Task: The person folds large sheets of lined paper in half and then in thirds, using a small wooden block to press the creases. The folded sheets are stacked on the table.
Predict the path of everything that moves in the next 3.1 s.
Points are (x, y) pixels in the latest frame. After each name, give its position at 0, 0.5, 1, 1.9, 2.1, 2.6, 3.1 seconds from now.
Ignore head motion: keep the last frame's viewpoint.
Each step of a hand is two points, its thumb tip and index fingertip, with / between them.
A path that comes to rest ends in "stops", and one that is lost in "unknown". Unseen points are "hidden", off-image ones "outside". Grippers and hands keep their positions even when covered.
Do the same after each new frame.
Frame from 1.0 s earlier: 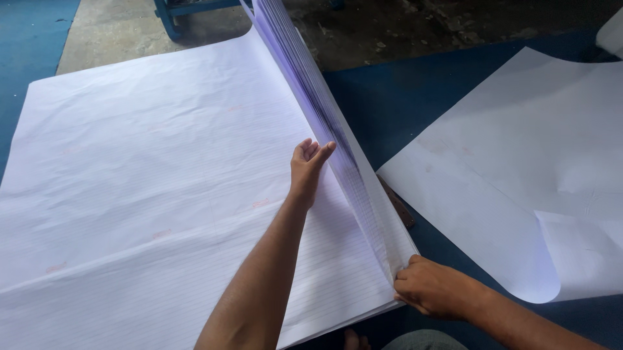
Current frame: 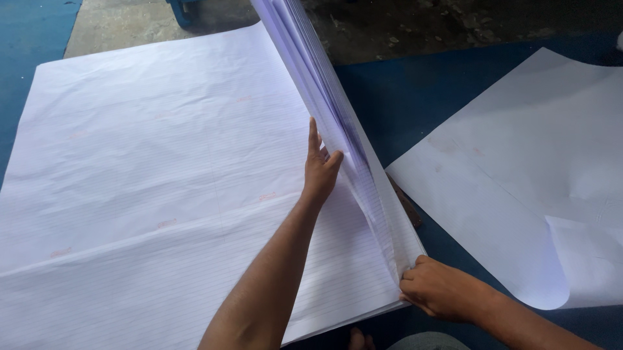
left hand: (341, 152)/(309, 120) (355, 148)/(341, 142) (347, 153)/(336, 137) (355, 153)/(339, 137) (346, 158)/(338, 131) (361, 152)/(344, 139) (359, 152)/(345, 137)

